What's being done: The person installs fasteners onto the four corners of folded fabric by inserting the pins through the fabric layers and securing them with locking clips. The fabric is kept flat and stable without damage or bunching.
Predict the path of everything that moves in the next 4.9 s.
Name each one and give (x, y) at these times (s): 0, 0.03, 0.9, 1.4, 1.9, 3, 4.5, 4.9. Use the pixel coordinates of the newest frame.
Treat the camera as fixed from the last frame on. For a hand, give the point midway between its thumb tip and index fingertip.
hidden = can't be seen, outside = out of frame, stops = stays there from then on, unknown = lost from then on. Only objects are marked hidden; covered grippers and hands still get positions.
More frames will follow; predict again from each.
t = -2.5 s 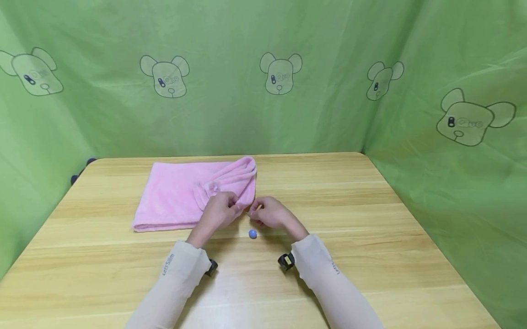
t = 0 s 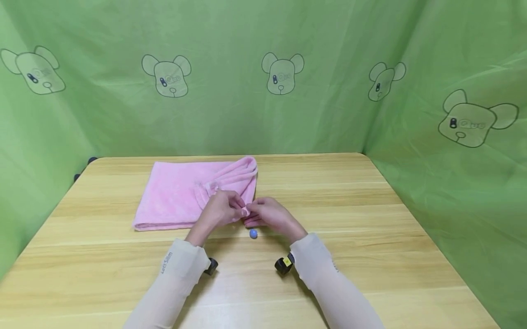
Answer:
blue round fastener cap: (254, 234) (254, 234) (254, 234) (254, 234) (254, 234) hidden (241, 202) (242, 202)
left hand: (258, 210) (258, 211) (256, 214) (263, 231) (261, 232) (255, 221) (259, 205) (258, 202)

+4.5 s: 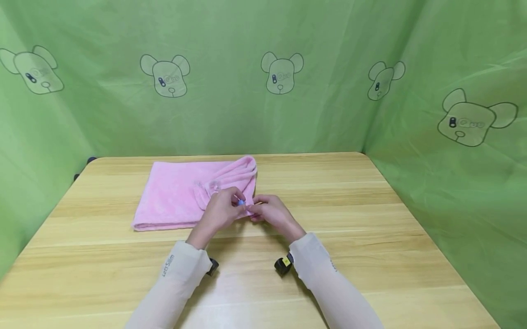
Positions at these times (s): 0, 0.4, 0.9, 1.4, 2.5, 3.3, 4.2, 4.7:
blue round fastener cap: (240, 202) (241, 201) (243, 201) (244, 202) (244, 203) (246, 204) (247, 209) (247, 211)
left hand: (259, 205) (257, 201) (258, 201) (260, 200) (261, 203) (261, 204) (247, 196) (232, 194)

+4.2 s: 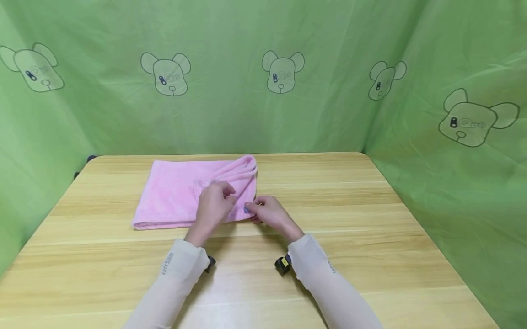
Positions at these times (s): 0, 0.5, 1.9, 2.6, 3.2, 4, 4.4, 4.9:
left hand: (248, 195) (232, 194) (255, 201) (252, 186) (250, 188) (254, 198) (253, 196) (259, 199)
right hand: (260, 207) (262, 209) (267, 197) (268, 204) (267, 201) (264, 200) (265, 205) (265, 205)

